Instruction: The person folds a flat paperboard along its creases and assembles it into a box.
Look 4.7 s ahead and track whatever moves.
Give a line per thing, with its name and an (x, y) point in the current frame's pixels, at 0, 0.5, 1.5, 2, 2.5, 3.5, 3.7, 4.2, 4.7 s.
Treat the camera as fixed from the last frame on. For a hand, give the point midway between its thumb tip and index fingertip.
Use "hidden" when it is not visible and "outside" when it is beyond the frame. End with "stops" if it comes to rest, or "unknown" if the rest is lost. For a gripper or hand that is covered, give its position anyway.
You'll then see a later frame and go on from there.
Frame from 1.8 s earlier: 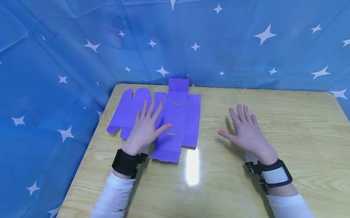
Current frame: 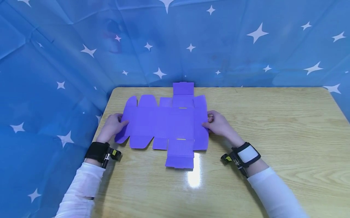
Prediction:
purple paperboard box blank: (163, 123) (187, 125) (208, 130) (208, 129) (204, 129) (200, 133) stops
left hand: (125, 118) (144, 121) (168, 109) (181, 105) (174, 111) (168, 121) (172, 118) (173, 120) (172, 128)
right hand: (204, 118) (229, 120) (263, 135) (259, 142) (254, 130) (249, 107) (258, 120) (251, 125) (245, 107)

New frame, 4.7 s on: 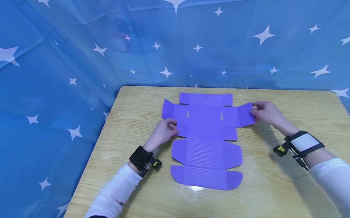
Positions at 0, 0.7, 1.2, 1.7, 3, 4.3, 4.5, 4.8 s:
left hand: (177, 126) (179, 126) (197, 132) (207, 141) (204, 146) unknown
right hand: (249, 108) (250, 107) (251, 107) (251, 108) (216, 100) (221, 97) (222, 98) (223, 101)

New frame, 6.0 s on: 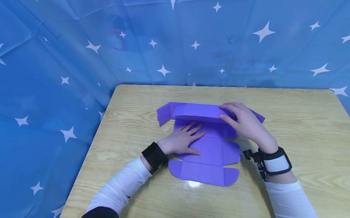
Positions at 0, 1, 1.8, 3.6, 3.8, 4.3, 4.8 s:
left hand: (201, 143) (177, 129) (179, 108) (186, 115) (185, 115) (178, 117) (177, 121)

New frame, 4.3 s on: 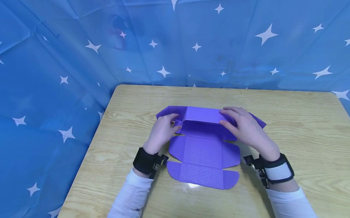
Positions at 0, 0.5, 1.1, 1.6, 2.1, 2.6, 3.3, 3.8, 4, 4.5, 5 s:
left hand: (179, 121) (178, 125) (183, 122) (185, 125) (184, 126) (184, 125) (185, 126) (182, 122) (180, 116) (166, 110) (171, 116)

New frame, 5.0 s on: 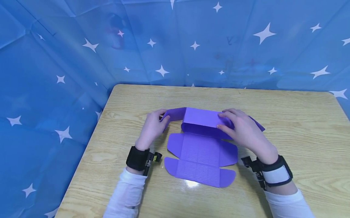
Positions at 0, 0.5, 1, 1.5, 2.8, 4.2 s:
left hand: (170, 116) (177, 119) (175, 125) (175, 124) (182, 120) (187, 121)

